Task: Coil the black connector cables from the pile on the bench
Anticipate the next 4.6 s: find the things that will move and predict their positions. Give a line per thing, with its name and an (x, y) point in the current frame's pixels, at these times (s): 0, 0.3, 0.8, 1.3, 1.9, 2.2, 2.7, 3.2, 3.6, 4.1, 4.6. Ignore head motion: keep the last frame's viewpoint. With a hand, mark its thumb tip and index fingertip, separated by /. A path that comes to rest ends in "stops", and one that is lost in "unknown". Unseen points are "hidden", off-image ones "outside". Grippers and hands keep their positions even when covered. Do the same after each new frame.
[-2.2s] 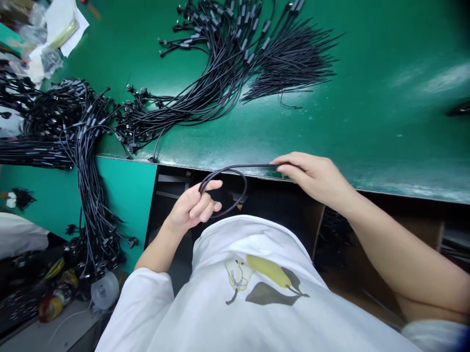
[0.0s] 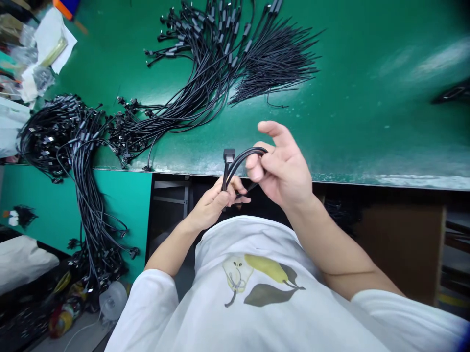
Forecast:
black connector cable: (241, 166) (243, 170) (246, 175) (243, 173) (237, 169) (241, 178) (241, 168) (256, 171) (265, 166) (260, 176) (249, 165)
left hand: (225, 189)/(228, 204) (230, 186)/(240, 194) (240, 193)/(246, 191) (240, 187)/(244, 190) (230, 177)/(231, 195) (238, 183)/(235, 201) (232, 177)/(231, 196) (251, 186)/(260, 201) (246, 185)/(255, 179) (255, 194)/(258, 182) (257, 182)/(252, 186)
right hand: (258, 149)/(252, 130) (247, 162)/(223, 168) (240, 163)/(232, 158) (237, 155)/(236, 148) (244, 168)/(246, 147) (238, 162)/(232, 157) (249, 152)/(251, 159) (269, 131)/(243, 153) (293, 115)/(264, 142) (262, 133)/(255, 152) (234, 164)/(246, 135)

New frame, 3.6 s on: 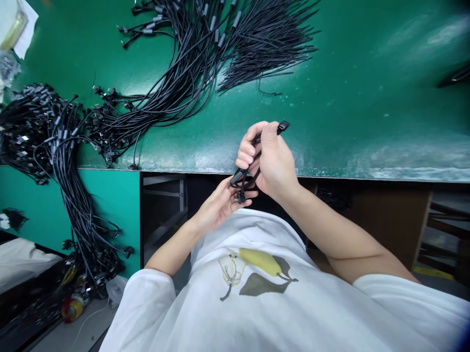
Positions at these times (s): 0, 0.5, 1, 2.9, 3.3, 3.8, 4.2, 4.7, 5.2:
black connector cable: (251, 166) (246, 177) (235, 165) (242, 193) (283, 194) (244, 160) (226, 170) (195, 167) (184, 168)
left hand: (232, 187)/(243, 177) (241, 196)/(246, 181) (243, 184)/(240, 186) (144, 173)/(152, 174) (109, 230)/(137, 228) (191, 228)/(198, 232) (200, 198)/(213, 187) (162, 175)/(177, 166) (169, 165)/(181, 155)
right hand: (278, 111)/(250, 140) (244, 134)/(240, 152) (218, 166)/(230, 132) (318, 144)/(342, 99) (206, 192)/(198, 183) (253, 158)/(253, 153) (232, 203)/(242, 201) (276, 141)/(273, 145) unknown

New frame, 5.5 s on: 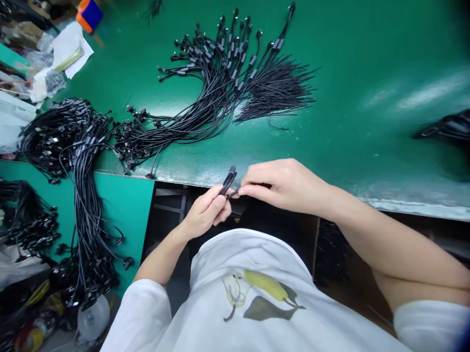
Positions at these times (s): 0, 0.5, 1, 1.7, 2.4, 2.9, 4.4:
black connector cable: (228, 183) (229, 175) (241, 181) (247, 182) (254, 179) (244, 156) (248, 171)
left hand: (226, 196)/(236, 197) (220, 182)/(225, 192) (252, 202)/(247, 185) (244, 196)/(244, 207) (253, 184)/(252, 199) (245, 163)/(248, 174) (238, 188)/(241, 189)
right hand: (240, 192)/(243, 196) (246, 163)/(242, 174) (235, 175)/(241, 177) (234, 181)/(238, 176) (243, 167)/(248, 168) (281, 138)/(284, 139) (233, 201)/(236, 196)

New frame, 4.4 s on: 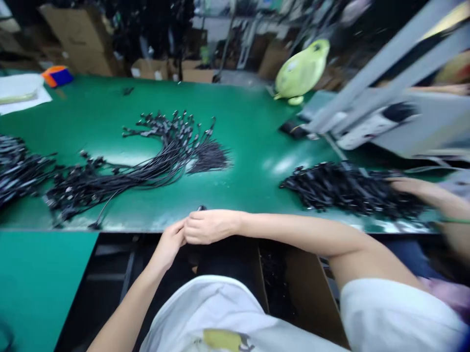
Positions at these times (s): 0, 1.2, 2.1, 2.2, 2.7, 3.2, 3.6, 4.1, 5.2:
black connector cable: (200, 211) (190, 229) (198, 222) (186, 243) (195, 223) (200, 224) (205, 220) (207, 207) (243, 201)
left hand: (193, 226)/(195, 228) (199, 218)/(192, 227) (199, 237)/(202, 237) (200, 232)/(203, 234) (202, 239)/(198, 225) (197, 238)/(211, 221) (192, 211)/(202, 212) (198, 196)/(207, 196) (151, 200)/(147, 179)
right hand: (189, 239)/(192, 234) (189, 221)/(197, 221) (202, 222)/(205, 230) (198, 235)/(198, 238) (198, 224)/(203, 234) (199, 222)/(205, 215) (210, 222)/(212, 214) (215, 215)/(209, 204) (248, 202)/(244, 203)

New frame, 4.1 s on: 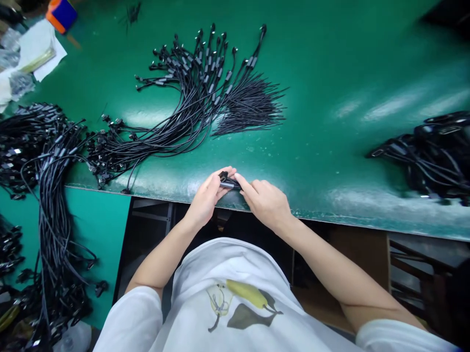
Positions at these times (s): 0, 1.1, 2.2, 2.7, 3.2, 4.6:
black connector cable: (231, 183) (288, 175) hidden hidden hidden hidden
black connector cable: hidden hidden (151, 129) outside (121, 227) (191, 197)
left hand: (218, 171)/(232, 169) (169, 171)/(163, 147) (112, 160)/(121, 162) outside/(52, 218) (71, 239)/(99, 217) (178, 203)/(193, 211)
right hand: (241, 192)/(236, 177) (295, 178)/(288, 176) (178, 114)/(186, 113) unknown

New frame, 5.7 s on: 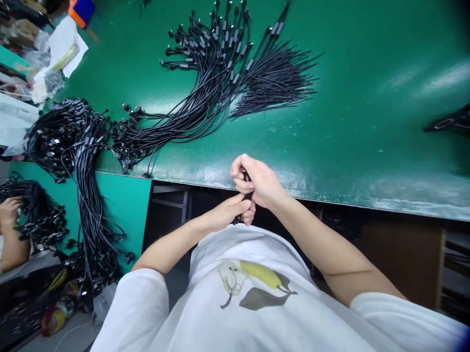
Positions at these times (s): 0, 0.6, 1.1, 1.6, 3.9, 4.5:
black connector cable: (246, 193) (251, 182) (230, 166) (233, 175) hidden hidden
left hand: (258, 201)/(252, 208) (249, 184)/(251, 199) (229, 168)/(236, 175) (229, 177)/(226, 185) unknown
right hand: (242, 153)/(237, 173) (256, 144)/(243, 162) (312, 87)/(312, 89) (315, 92)/(315, 97) unknown

